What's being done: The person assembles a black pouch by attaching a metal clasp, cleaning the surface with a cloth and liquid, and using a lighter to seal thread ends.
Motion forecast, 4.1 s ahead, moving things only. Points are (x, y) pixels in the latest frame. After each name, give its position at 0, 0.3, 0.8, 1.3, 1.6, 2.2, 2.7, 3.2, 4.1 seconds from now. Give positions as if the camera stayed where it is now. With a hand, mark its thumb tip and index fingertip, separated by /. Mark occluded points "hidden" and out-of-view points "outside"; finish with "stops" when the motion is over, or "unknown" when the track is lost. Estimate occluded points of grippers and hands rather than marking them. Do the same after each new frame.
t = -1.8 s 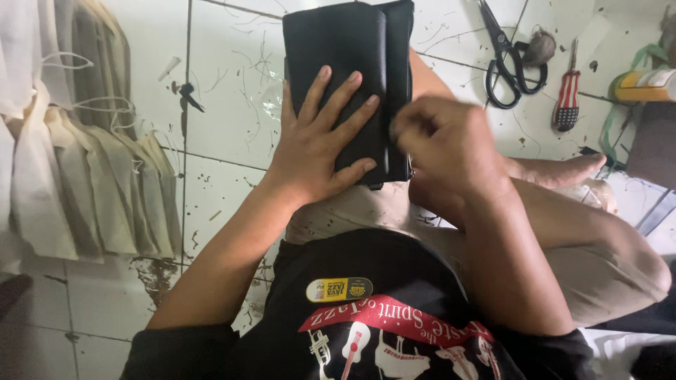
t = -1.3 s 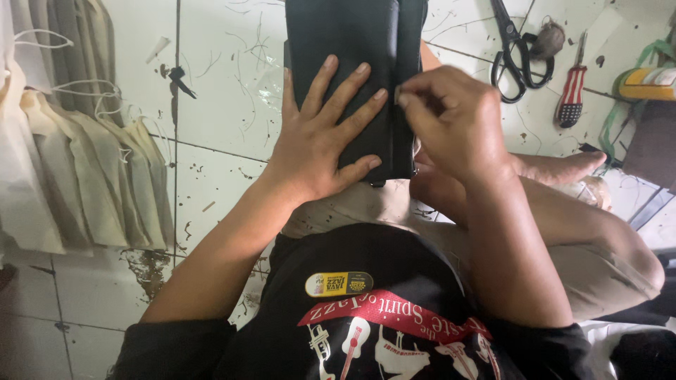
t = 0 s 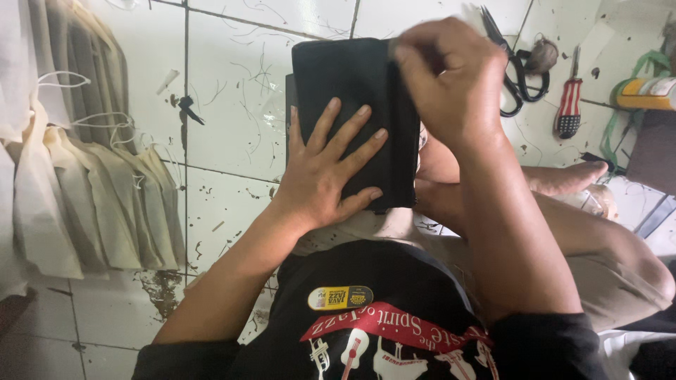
black leather pouch: (353, 121) (353, 121) (352, 121) (353, 122) (354, 119) (354, 119) (353, 112) (345, 122) (360, 136)
small tan rubber block: (393, 49) (405, 47) (401, 49) (398, 61) (403, 100) (401, 123) (400, 191) (434, 161) (481, 120)
left hand: (383, 198)/(386, 140) (385, 197)/(388, 140) (385, 198)/(388, 140) (385, 199)/(387, 141) (385, 198)/(380, 134) (388, 198)/(380, 133) (389, 199)/(381, 133) (328, 165)/(293, 131) (362, 196)/(354, 163)
right hand: (410, 45)/(409, 43) (417, 53)/(416, 52) (415, 59)/(411, 58) (408, 65)/(403, 66) (417, 106)/(412, 102) (413, 140)/(409, 136) (411, 209)/(407, 210) (482, 124)/(474, 109) (564, 88)/(560, 72)

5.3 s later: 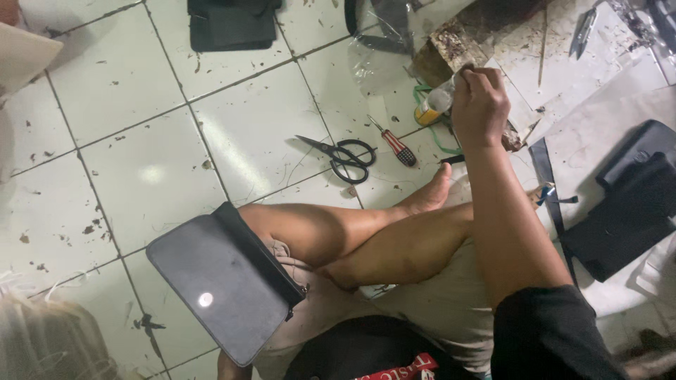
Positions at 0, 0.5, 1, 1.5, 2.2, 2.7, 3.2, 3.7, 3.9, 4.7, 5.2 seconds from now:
black leather pouch: (226, 283) (236, 272) (233, 267) (236, 270) (234, 252) (238, 256) (241, 255) (239, 262) (242, 261) (234, 250) (240, 274)
brown wad of cloth: hidden hidden (459, 106) (457, 105) hidden hidden (246, 255) (224, 250) (238, 241) (303, 200) (348, 172)
clear bottle with yellow label: (439, 100) (439, 99) (439, 63) (433, 63) (442, 104) (429, 104) stops
left hand: (435, 216)/(433, 234) (200, 359)/(192, 356) (287, 293)/(243, 276) (278, 306)/(271, 282) (240, 310)/(227, 290) (228, 314)/(231, 293) (228, 315)/(236, 289) (201, 336)/(232, 284) (191, 338)/(226, 281) (189, 339)/(224, 293) (161, 378)/(206, 330)
right hand: (465, 84)/(464, 79) (465, 75)/(472, 68) (493, 82)/(496, 77) (486, 84)/(480, 94) (483, 80)/(480, 72) (260, 243)/(260, 240) (254, 265)/(246, 264) (217, 228)/(211, 224) (201, 255)/(209, 259) (244, 320)/(246, 323) (352, 176)/(358, 167)

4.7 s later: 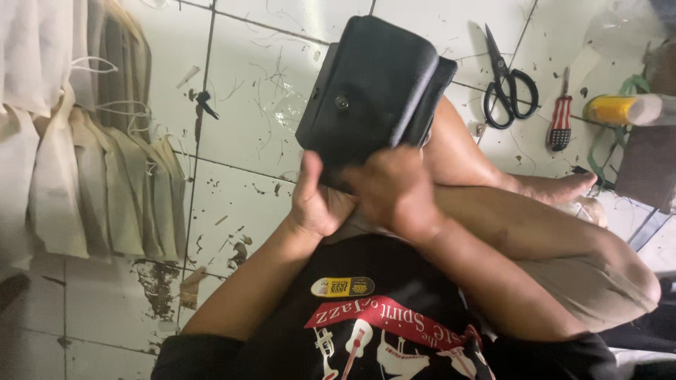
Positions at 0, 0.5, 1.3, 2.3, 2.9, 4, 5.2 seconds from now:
black leather pouch: (372, 100) (417, 145) (347, 118) (332, 132) (442, 167) (385, 118) (380, 110)
brown wad of cloth: (523, 108) (609, 117) (557, 115) (414, 109) (590, 84) (359, 129) (510, 90)
left hand: (298, 158)/(358, 140) (304, 186)/(371, 171) (255, 151)/(244, 108) (302, 194)/(297, 167) (330, 230)/(341, 132) (314, 106)/(327, 108) (333, 117)/(337, 102)
right hand: (361, 181)/(358, 184) (616, 125)/(632, 121) (554, 130)/(593, 105) (419, 131)/(430, 106) (580, 92)/(597, 75) (382, 145)/(366, 130) (503, 92)/(505, 78)

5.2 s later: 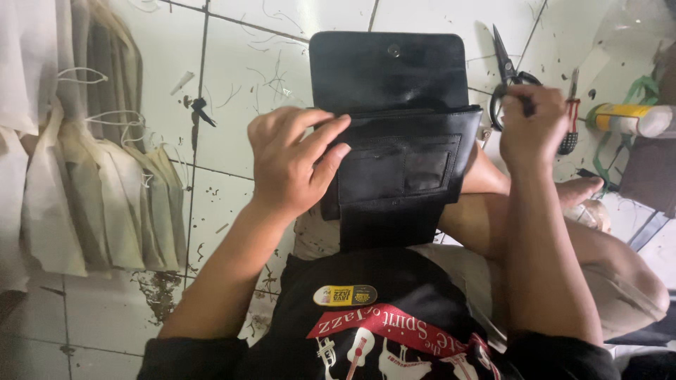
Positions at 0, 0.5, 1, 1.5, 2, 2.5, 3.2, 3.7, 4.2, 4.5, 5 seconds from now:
black leather pouch: (391, 137) (403, 135) (409, 131) (406, 133) (400, 132) (402, 131) (388, 143) (408, 131) (422, 135) (403, 143) (376, 148)
black scissors: (509, 76) (510, 86) (549, 101) (491, 167) (439, 154) (459, 134) hidden hidden hidden (521, 104) (521, 104)
left hand: (342, 145)/(345, 128) (344, 132)/(347, 148) (345, 137)/(349, 140) (340, 132)/(361, 134) (329, 146)/(346, 155) (320, 138)/(322, 137) (345, 213)/(333, 191) (262, 180)/(302, 170) (351, 210)/(341, 171) (398, 192)/(384, 153) (372, 182)/(316, 135)
right hand: (512, 107)/(516, 92) (523, 132)/(526, 115) (551, 133)/(564, 119) (499, 205)/(525, 176) (450, 173)/(483, 146) (472, 164)/(494, 127) (452, 46)/(453, 17) (501, 86)/(511, 96) (508, 131)/(512, 126) (480, 189)/(480, 164) (400, 186)/(404, 171)

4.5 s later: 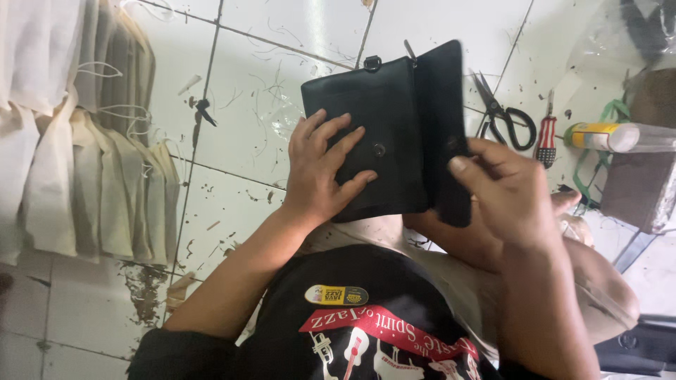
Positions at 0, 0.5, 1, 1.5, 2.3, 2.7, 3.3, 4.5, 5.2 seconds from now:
black leather pouch: (382, 135) (358, 140) (354, 141) (358, 144) (367, 136) (382, 149) (381, 147) (376, 150) (453, 133)
left hand: (376, 178)/(362, 139) (351, 168)/(301, 121) (342, 156)/(329, 144) (350, 157)/(333, 153) (348, 179)/(340, 151) (275, 131)/(299, 135) (331, 135)/(314, 136) (346, 177)/(313, 134) (364, 138)/(415, 130)
right hand: (449, 173)/(449, 151) (378, 173)/(381, 160) (386, 169)/(385, 155) (386, 170)/(384, 157) (433, 176)/(446, 153) (439, 146)/(455, 140) (456, 132)/(460, 148) (429, 172)/(454, 140) (519, 136)/(516, 142)

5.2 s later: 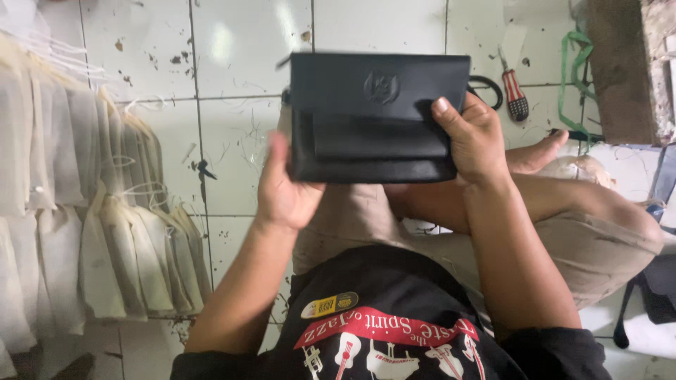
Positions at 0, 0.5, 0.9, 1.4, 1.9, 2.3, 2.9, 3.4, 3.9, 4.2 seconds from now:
black leather pouch: (377, 118) (402, 83) (441, 79) (385, 141) (394, 182) (306, 176) (317, 159) (329, 166) (334, 162) (337, 164)
small tan rubber block: hidden hidden hidden hidden hidden hidden (420, 89) (334, 125) (319, 124) (316, 122)
left hand: (284, 143)/(328, 125) (370, 106)/(358, 101) (333, 108)/(314, 79) (303, 134)/(385, 127) (327, 157)/(402, 149) (256, 179)/(286, 156) (271, 140)/(281, 141) (295, 139)/(304, 151) (286, 133)/(299, 144) (287, 133)/(303, 151)
right hand: (435, 101)/(438, 106) (464, 108)/(464, 113) (494, 113)/(507, 104) (365, 279)/(367, 201) (470, 104)/(483, 73) (477, 114)/(471, 108) (421, 100)/(422, 89) (345, 134)/(344, 128) (326, 132)/(330, 124) (322, 132)/(326, 124)

